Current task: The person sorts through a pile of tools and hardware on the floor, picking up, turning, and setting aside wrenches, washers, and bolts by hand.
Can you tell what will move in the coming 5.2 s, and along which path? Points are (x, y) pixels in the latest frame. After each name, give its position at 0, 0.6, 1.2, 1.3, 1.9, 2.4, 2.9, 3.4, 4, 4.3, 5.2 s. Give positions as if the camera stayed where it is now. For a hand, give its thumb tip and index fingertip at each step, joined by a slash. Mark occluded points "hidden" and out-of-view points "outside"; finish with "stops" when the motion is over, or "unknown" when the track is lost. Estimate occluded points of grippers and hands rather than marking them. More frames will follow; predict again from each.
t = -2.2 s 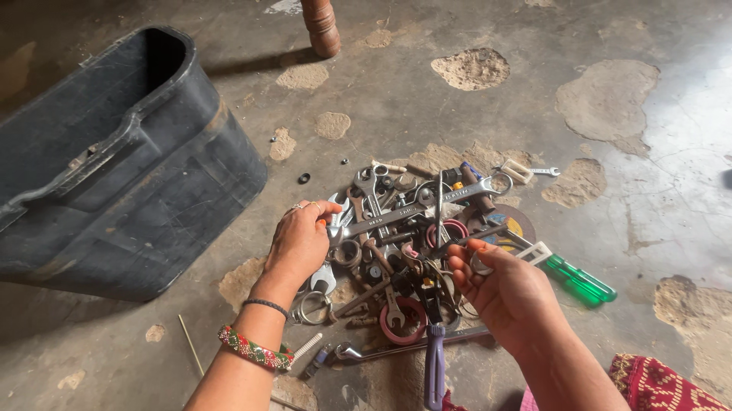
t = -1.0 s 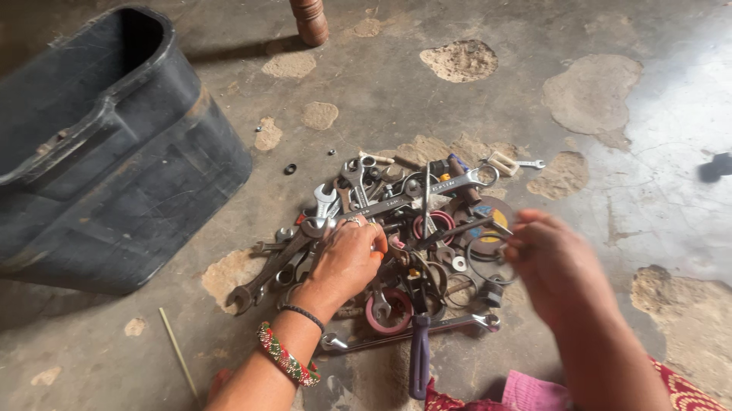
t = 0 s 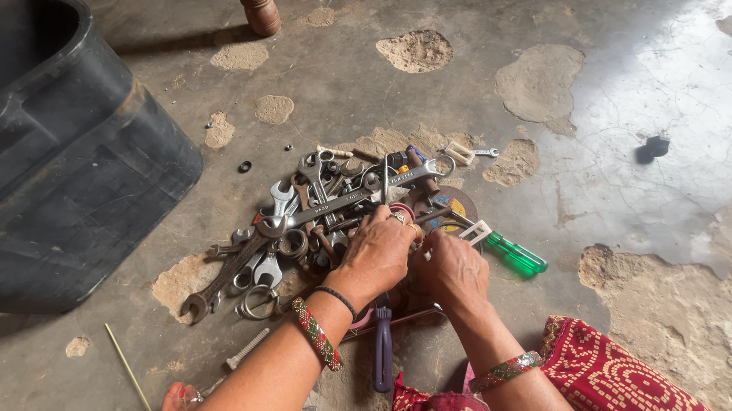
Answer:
small stack of metal washers: (427, 255) (515, 242) (559, 220) (568, 210) (553, 215) (545, 218) stops
left hand: (400, 248)/(419, 241) (405, 252)/(417, 239) (428, 244)/(435, 229) (446, 234)/(452, 219) (495, 253)/(509, 233) (493, 247)/(500, 247) (451, 213)/(465, 210) (404, 234)/(406, 218) (397, 249)/(405, 226) (403, 251)/(407, 226) (394, 251)/(416, 239)
right hand: (418, 252)/(429, 248) (523, 217)/(516, 216) (561, 203)/(549, 201) (581, 197)/(567, 193) (549, 230)/(541, 218) (551, 217)/(557, 210) (486, 206)/(486, 202) (432, 236)/(431, 229) (417, 229)/(427, 227) (434, 227)/(437, 225) (476, 244)/(473, 243)

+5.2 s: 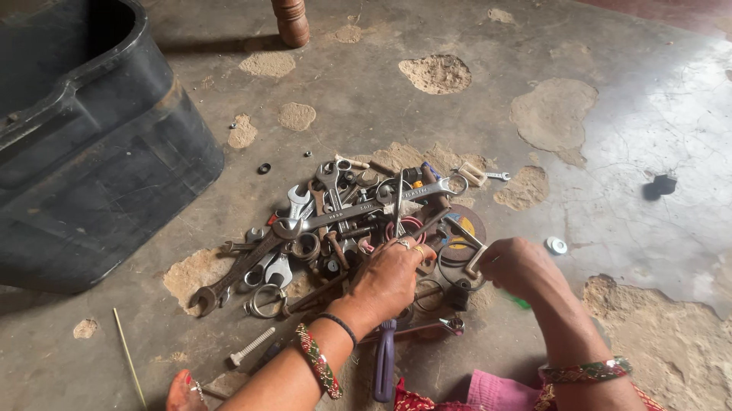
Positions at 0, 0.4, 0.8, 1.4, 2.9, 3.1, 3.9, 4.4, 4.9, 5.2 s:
large chrome ring spanner: (373, 205) (373, 205) (373, 205) (373, 205) (379, 201) (378, 198) (395, 215) (400, 234) (400, 232) (426, 240)
left hand: (407, 266)/(429, 256) (370, 231)/(393, 215) (351, 252)/(361, 242) (336, 230)/(342, 226) (350, 206)/(355, 195) (349, 207)/(354, 196) (361, 233)/(353, 265) (353, 271)/(334, 263) (355, 255)/(321, 274) (361, 262)/(356, 302)
right hand: (487, 266)/(484, 265) (437, 250)/(432, 249) (431, 248)/(428, 242) (385, 258)/(385, 250) (387, 244)/(389, 230) (382, 244)/(388, 224) (426, 203)/(409, 200) (479, 197)/(453, 199) (493, 187)/(482, 195) (510, 182)/(485, 185)

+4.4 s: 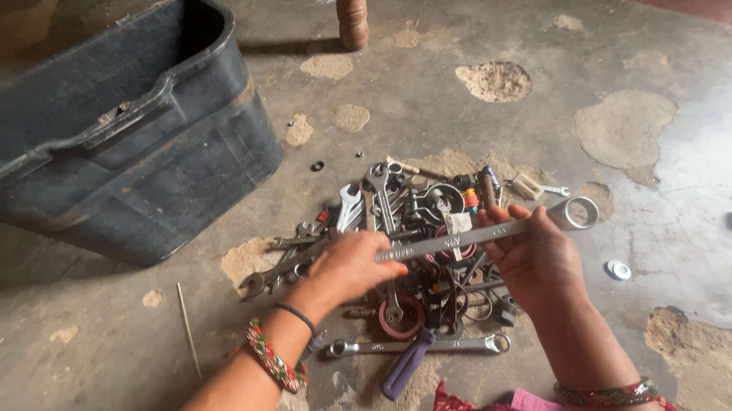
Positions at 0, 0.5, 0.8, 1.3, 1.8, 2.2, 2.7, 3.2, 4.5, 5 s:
large chrome ring spanner: (457, 240) (459, 238) (487, 248) (477, 230) (496, 222) (621, 246) (668, 255) (693, 267) (721, 270) (721, 270)
left hand: (405, 271)/(385, 261) (409, 256)/(373, 270) (415, 263)/(408, 302) (371, 239)/(376, 239) (398, 272)/(407, 276) (515, 331)/(526, 324) (557, 244)/(562, 226) (563, 228)/(584, 197) (409, 248)/(418, 213) (371, 248)/(396, 235)
right hand: (543, 209)/(514, 209) (559, 200)/(546, 208) (581, 196)/(552, 197) (552, 212)/(553, 200) (513, 211)/(519, 188) (631, 212)/(619, 207) (657, 259)/(667, 244) (676, 266)/(675, 237) (598, 203)/(636, 185) (414, 309)/(409, 295)

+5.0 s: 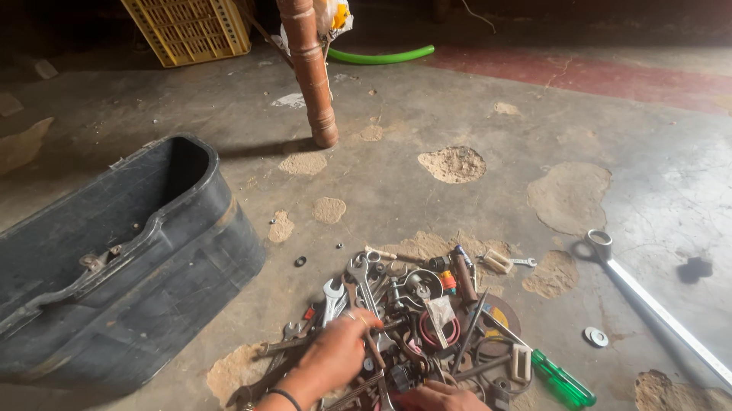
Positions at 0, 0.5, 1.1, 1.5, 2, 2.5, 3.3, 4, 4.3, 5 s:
medium chrome ring spanner: hidden hidden outside outside outside outside (498, 406) (497, 398) (514, 393) (515, 379)
left hand: (354, 344)/(377, 326) (420, 386)/(416, 368) outside/(420, 378) outside outside/(397, 404) outside/(442, 394) (409, 378)/(408, 410) (406, 384)/(405, 369) (396, 372)/(390, 356) (403, 355)/(391, 356)
right hand: (406, 407)/(399, 391) (452, 403)/(448, 397) outside outside outside (517, 340)/(517, 354) (505, 309)/(491, 311) (466, 329)/(455, 325) (475, 327)/(462, 323) (481, 316)/(466, 307)

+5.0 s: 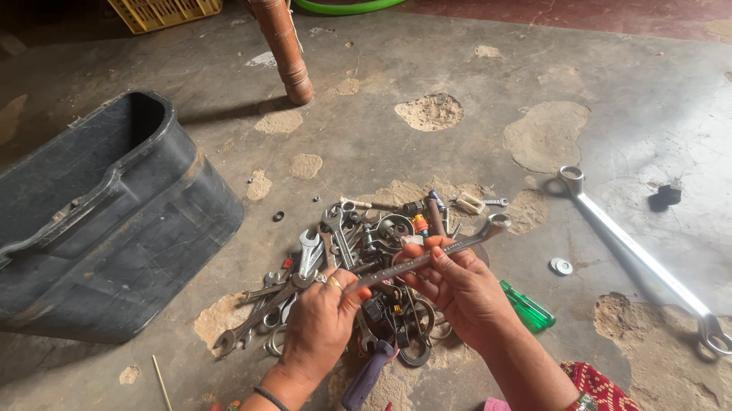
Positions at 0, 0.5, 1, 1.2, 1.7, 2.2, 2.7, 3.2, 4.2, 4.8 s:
medium chrome ring spanner: (412, 264) (404, 257) (398, 258) (420, 267) (400, 286) (422, 282) (472, 252) (602, 250) (619, 257) (619, 257)
left hand: (365, 286)/(355, 289) (339, 267)/(340, 267) (329, 263)/(331, 274) (363, 295)/(362, 307) (350, 262)/(360, 259) (345, 256)/(348, 265) (409, 230)/(410, 217) (548, 225)/(552, 205) (451, 243)/(460, 226) (307, 278)/(313, 272)
right hand: (440, 249)/(427, 242) (450, 244)/(432, 243) (453, 244)/(430, 246) (450, 244)/(432, 244) (392, 294)/(389, 281) (412, 287)/(401, 260) (495, 267)/(495, 258) (620, 274)/(608, 246) (470, 250)/(471, 242) (374, 282)/(367, 273)

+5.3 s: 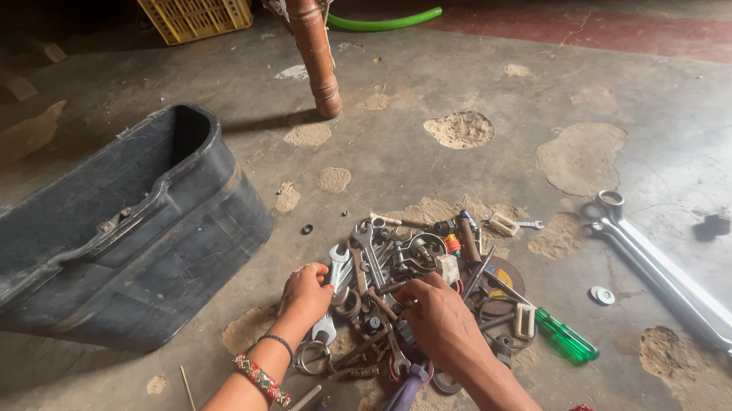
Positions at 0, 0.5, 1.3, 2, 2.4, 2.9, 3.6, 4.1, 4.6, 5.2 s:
silver double open-end wrench: (333, 280) (331, 285) (386, 274) (412, 286) (408, 277) (396, 277) (400, 265) (402, 262) (412, 274) (408, 278)
left hand: (330, 287)/(324, 271) (338, 280)/(326, 282) (376, 244)/(374, 241) (381, 257)/(387, 262) (394, 267)/(394, 268) (375, 255)/(380, 258) (364, 269)/(358, 267) (364, 269)/(363, 268) (367, 297)/(383, 274) (396, 305)/(402, 296)
right hand: (410, 308)/(399, 294) (404, 309)/(396, 300) (402, 299)/(391, 283) (418, 296)/(401, 305) (415, 289)/(401, 283) (404, 303)/(404, 275) (455, 260)/(452, 253) (460, 254)/(454, 249) (458, 261)/(455, 248) (440, 259)/(430, 242)

